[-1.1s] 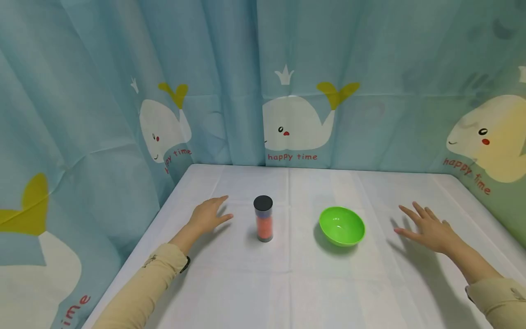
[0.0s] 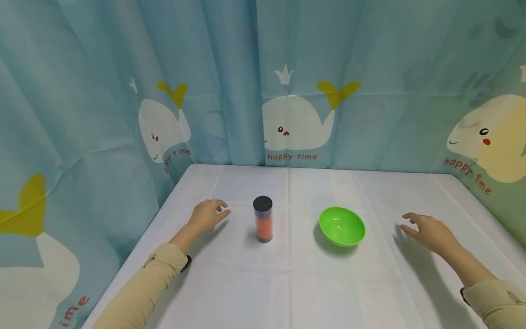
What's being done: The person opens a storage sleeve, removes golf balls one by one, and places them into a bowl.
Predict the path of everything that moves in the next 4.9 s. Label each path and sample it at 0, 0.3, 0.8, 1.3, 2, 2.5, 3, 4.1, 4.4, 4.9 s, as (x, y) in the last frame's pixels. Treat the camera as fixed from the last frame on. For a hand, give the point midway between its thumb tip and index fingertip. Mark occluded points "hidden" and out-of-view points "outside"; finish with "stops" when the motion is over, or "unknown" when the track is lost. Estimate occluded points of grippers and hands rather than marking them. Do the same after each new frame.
clear plastic storage sleeve: (264, 223) (264, 223) (264, 223) (264, 223) (264, 223) (264, 223) (264, 222) (266, 223) (269, 221) (276, 217)
black round cap: (262, 203) (262, 203) (262, 203) (262, 203) (262, 203) (262, 203) (262, 203) (266, 204) (271, 202) (286, 199)
blue golf ball: (263, 215) (263, 215) (263, 215) (263, 215) (263, 215) (263, 215) (263, 215) (266, 216) (270, 214) (279, 209)
orange golf ball: (264, 225) (264, 225) (264, 225) (264, 225) (264, 225) (264, 225) (264, 224) (266, 225) (269, 222) (273, 218)
left hand: (228, 210) (229, 209) (233, 206) (242, 204) (252, 209) (255, 213) (264, 214) (269, 216) (273, 215) (284, 211)
right hand: (404, 225) (401, 225) (398, 218) (385, 215) (358, 215) (335, 218) (321, 221) (318, 219) (314, 216) (307, 207)

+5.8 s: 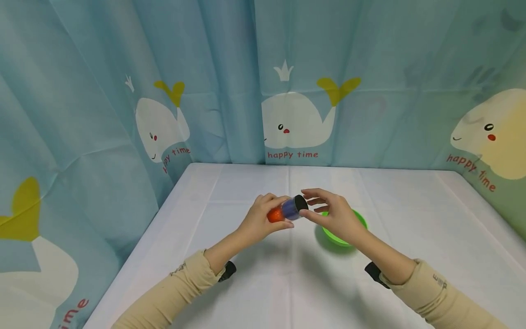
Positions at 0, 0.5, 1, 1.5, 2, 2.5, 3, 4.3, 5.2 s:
clear plastic storage sleeve: (279, 214) (279, 214) (278, 215) (279, 219) (279, 215) (280, 217) (280, 216) (276, 213) (268, 214)
black round cap: (302, 204) (304, 206) (304, 208) (305, 213) (305, 209) (305, 211) (307, 207) (312, 208) (309, 236)
blue golf ball: (290, 209) (292, 211) (292, 212) (292, 215) (293, 212) (293, 215) (293, 212) (288, 209) (278, 211)
orange golf ball: (276, 215) (277, 215) (278, 215) (279, 219) (279, 216) (279, 217) (279, 216) (274, 214) (264, 215)
left hand: (292, 214) (295, 214) (295, 216) (294, 220) (296, 217) (296, 218) (295, 217) (289, 213) (278, 214)
right hand: (301, 204) (301, 206) (300, 208) (301, 213) (301, 210) (304, 211) (305, 208) (312, 207) (309, 239)

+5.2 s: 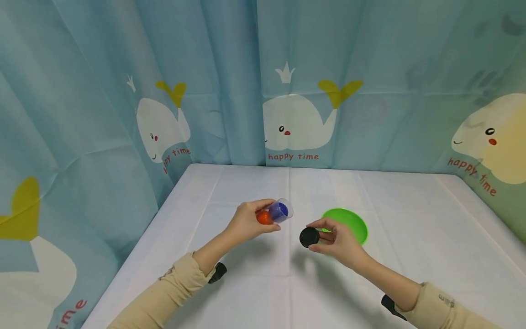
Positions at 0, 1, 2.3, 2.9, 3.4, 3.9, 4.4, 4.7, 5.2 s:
clear plastic storage sleeve: (268, 216) (269, 218) (271, 220) (272, 218) (273, 211) (274, 210) (274, 208) (275, 204) (275, 203)
black round cap: (309, 238) (300, 257) (300, 261) stops
blue golf ball: (279, 212) (280, 215) (282, 217) (283, 215) (286, 208) (286, 208) (290, 207) stops
orange golf ball: (265, 217) (265, 219) (267, 220) (268, 219) (270, 211) (271, 210) (274, 208) (276, 205) (276, 203)
left hand: (278, 216) (280, 220) (282, 222) (283, 219) (286, 212) (285, 213) (289, 211) (292, 208) (292, 207)
right hand: (309, 241) (299, 260) (301, 264) (300, 252) (303, 232) (309, 207) (308, 202) stops

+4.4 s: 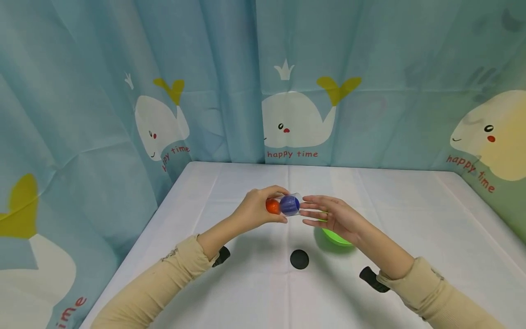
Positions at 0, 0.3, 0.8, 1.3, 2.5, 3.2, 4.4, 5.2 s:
clear plastic storage sleeve: (274, 206) (274, 202) (275, 200) (274, 199) (274, 195) (273, 192) (272, 196) (271, 198)
right hand: (307, 199) (307, 199) (306, 199) (305, 202) (303, 202) (298, 203) (298, 205) (302, 203)

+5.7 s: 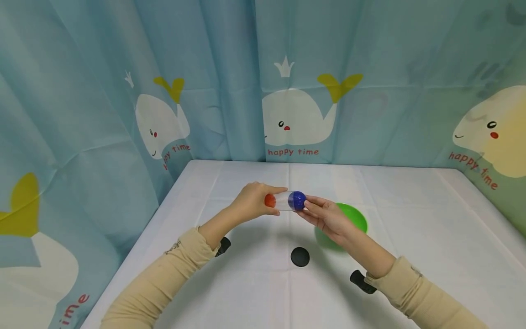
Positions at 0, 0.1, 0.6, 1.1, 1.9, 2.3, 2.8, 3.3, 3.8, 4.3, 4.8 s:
clear plastic storage sleeve: (270, 199) (270, 200) (268, 202) (265, 207) (258, 212) stops
blue golf ball: (297, 201) (298, 199) (303, 199) (312, 197) (330, 204) (333, 207) (339, 211) (340, 216) (340, 221) (340, 226) (340, 226)
orange golf ball: (270, 200) (268, 200) (266, 203) (264, 208) (254, 215) stops
left hand: (284, 202) (283, 202) (281, 204) (276, 206) (267, 214) stops
right hand: (303, 201) (304, 199) (306, 200) (319, 197) (337, 202) (339, 206) (340, 208) (340, 216) (337, 223) (338, 228) (338, 229)

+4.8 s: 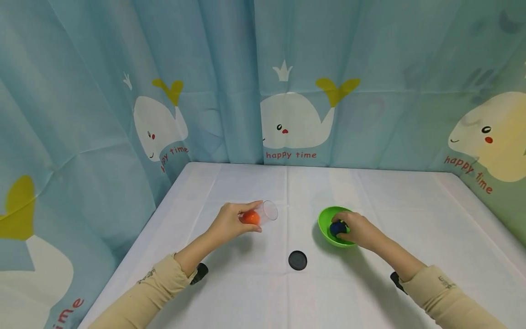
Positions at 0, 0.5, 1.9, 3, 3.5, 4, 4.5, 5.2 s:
clear plastic storage sleeve: (254, 216) (255, 215) (268, 207) (273, 198) (273, 197) (273, 193) (273, 193) (270, 197)
orange golf ball: (251, 218) (252, 217) (266, 208) (275, 199) (276, 198) (281, 197) (297, 202) (303, 207)
left hand: (262, 217) (263, 215) (277, 207) (289, 201) (289, 200) (287, 199) stops
right hand: (336, 232) (334, 225) (319, 204) (303, 199) (301, 201) stops

